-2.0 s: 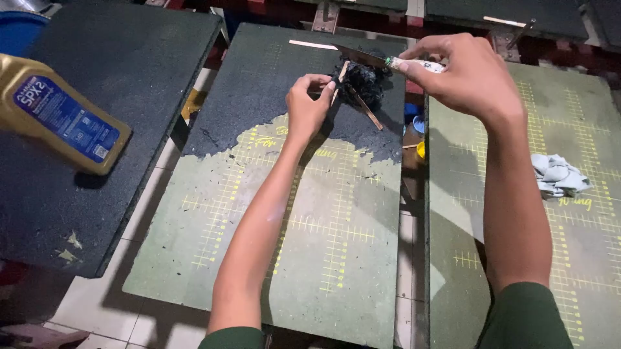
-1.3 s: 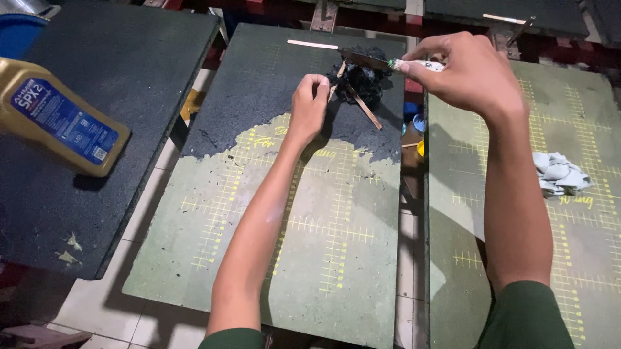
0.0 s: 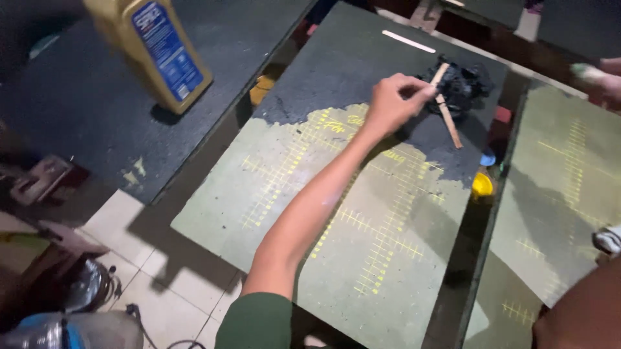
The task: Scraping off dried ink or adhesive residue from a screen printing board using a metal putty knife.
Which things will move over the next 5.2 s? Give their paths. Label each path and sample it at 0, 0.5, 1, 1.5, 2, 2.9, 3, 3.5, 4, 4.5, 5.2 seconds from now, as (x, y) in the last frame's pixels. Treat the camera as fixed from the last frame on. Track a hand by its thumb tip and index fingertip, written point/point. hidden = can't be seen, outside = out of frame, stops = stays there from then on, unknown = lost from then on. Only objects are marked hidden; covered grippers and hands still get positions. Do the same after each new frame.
metal putty knife with paint-stained handle: (580, 71) (561, 91) (536, 117) (499, 155) (374, 137) (352, 135) (365, 135) (342, 123) (325, 131) (318, 130) (315, 132)
left hand: (433, 89)/(431, 89) (424, 113)/(430, 100) (466, 108)/(437, 117) (317, 118)/(307, 111) (309, 113)/(295, 105) (299, 118)/(293, 112) (299, 119)/(294, 113) (302, 113)/(293, 112) (299, 112)/(293, 110) (301, 104)/(292, 105) (297, 101)/(291, 103)

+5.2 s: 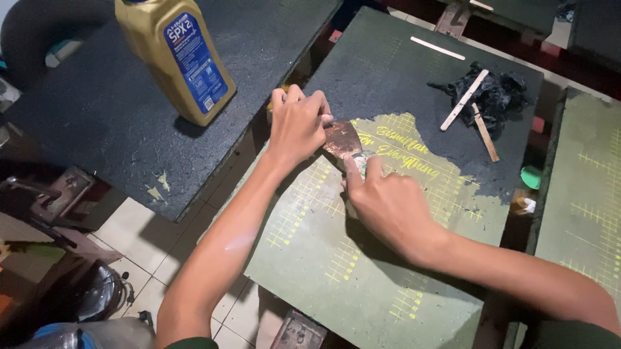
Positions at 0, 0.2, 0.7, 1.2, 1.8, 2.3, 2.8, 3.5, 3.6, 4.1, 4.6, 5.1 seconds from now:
metal putty knife with paint-stained handle: (352, 152) (360, 144) (357, 149) (351, 154) (362, 150) (365, 154) (356, 152) (354, 150) (353, 150) (351, 151) (362, 156) (349, 154)
left hand: (328, 117)/(322, 119) (327, 116)/(322, 118) (331, 118)/(326, 121) (332, 118)/(328, 118) (327, 107)/(330, 98) (329, 127)/(320, 124) (325, 126)/(316, 119) stops
right hand: (364, 185)/(349, 164) (377, 179)/(361, 162) (376, 180)/(359, 165) (367, 186)/(350, 162) (389, 179)/(370, 164) (394, 187)/(371, 170) (381, 182)/(359, 165) (369, 182)/(351, 157) (368, 183)/(350, 156) (342, 184)/(347, 157) (386, 182)/(380, 171) (366, 184)/(353, 157)

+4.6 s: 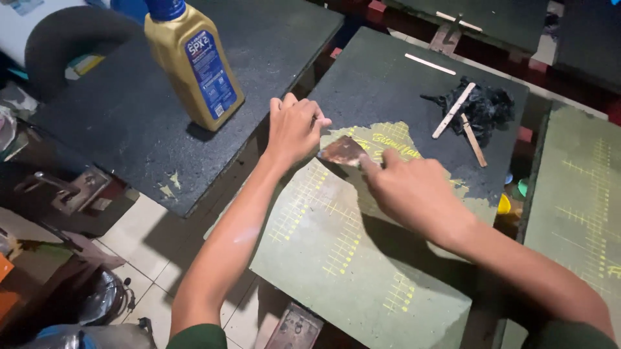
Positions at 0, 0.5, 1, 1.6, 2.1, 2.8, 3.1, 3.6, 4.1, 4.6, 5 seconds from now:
metal putty knife with paint-stained handle: (358, 158) (346, 157) (344, 154) (358, 161) (360, 158) (344, 159) (348, 154) (344, 154) (342, 154) (349, 159) (339, 157)
left hand: (328, 124)/(317, 125) (330, 125)/(319, 124) (326, 122)/(317, 123) (322, 117)/(314, 118) (323, 136)/(319, 117) (324, 128)/(314, 126) stops
right hand: (379, 182)/(375, 172) (362, 185)/(350, 160) (349, 179)/(349, 155) (384, 187)/(376, 171) (382, 187)/(373, 166) (362, 193)/(350, 166) (359, 185)/(352, 157) (360, 187)/(348, 156) (358, 189)/(346, 157) (371, 188)/(355, 164) (357, 189)/(344, 158)

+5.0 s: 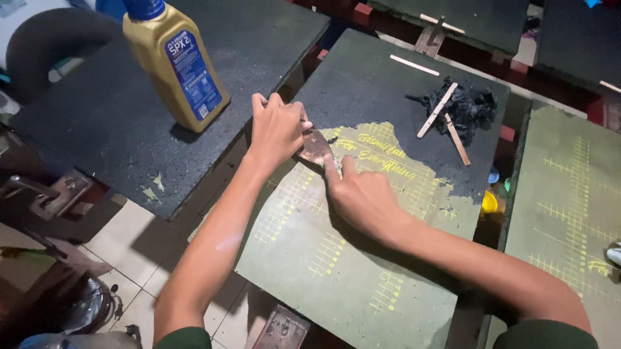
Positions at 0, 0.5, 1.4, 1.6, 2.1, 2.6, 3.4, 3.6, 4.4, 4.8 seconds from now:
metal putty knife with paint-stained handle: (324, 158) (323, 157) (317, 161) (319, 157) (318, 161) (317, 161) (317, 158) (318, 157) (323, 156) (341, 164)
right hand: (343, 189)/(330, 158) (347, 192)/(330, 161) (336, 193)/(323, 163) (339, 188)/(326, 162) (335, 193)/(323, 165) (333, 194)/(319, 163) (332, 187)/(322, 158) (331, 185)/(322, 157) (344, 183)/(331, 161) (362, 186)/(357, 179)

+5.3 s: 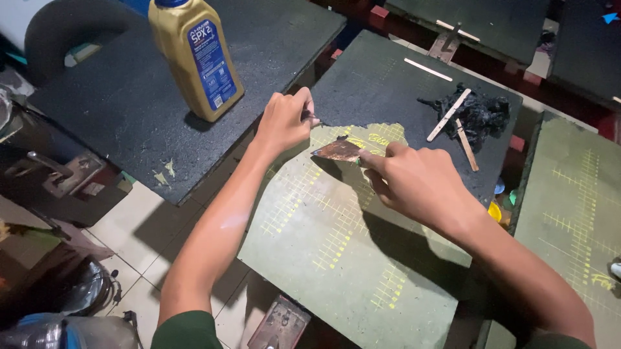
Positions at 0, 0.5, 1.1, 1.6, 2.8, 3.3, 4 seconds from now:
metal putty knife with paint-stained handle: (355, 155) (347, 150) (350, 149) (340, 148) (338, 149) stops
left hand: (317, 124)/(308, 115) (315, 120)/(309, 110) (314, 116)/(307, 110) (315, 116)/(321, 102) (313, 114)/(316, 115) (312, 113)/(317, 110) (317, 119)/(321, 87)
right hand: (375, 177)/(369, 170) (364, 174)/(356, 162) (371, 174)/(358, 157) (358, 177)/(349, 161) (356, 183)/(343, 156) (354, 179)/(343, 159) (346, 178)/(337, 153)

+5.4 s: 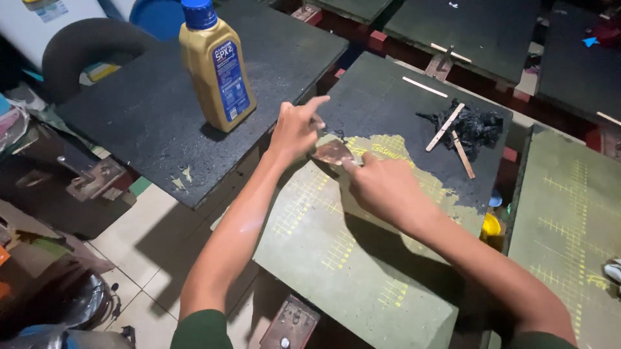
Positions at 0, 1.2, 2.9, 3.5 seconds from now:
metal putty knife with paint-stained handle: (343, 159) (349, 172) (355, 177) (355, 177)
right hand: (357, 182)/(352, 173) (365, 213)/(351, 166) outside (271, 230)/(271, 225)

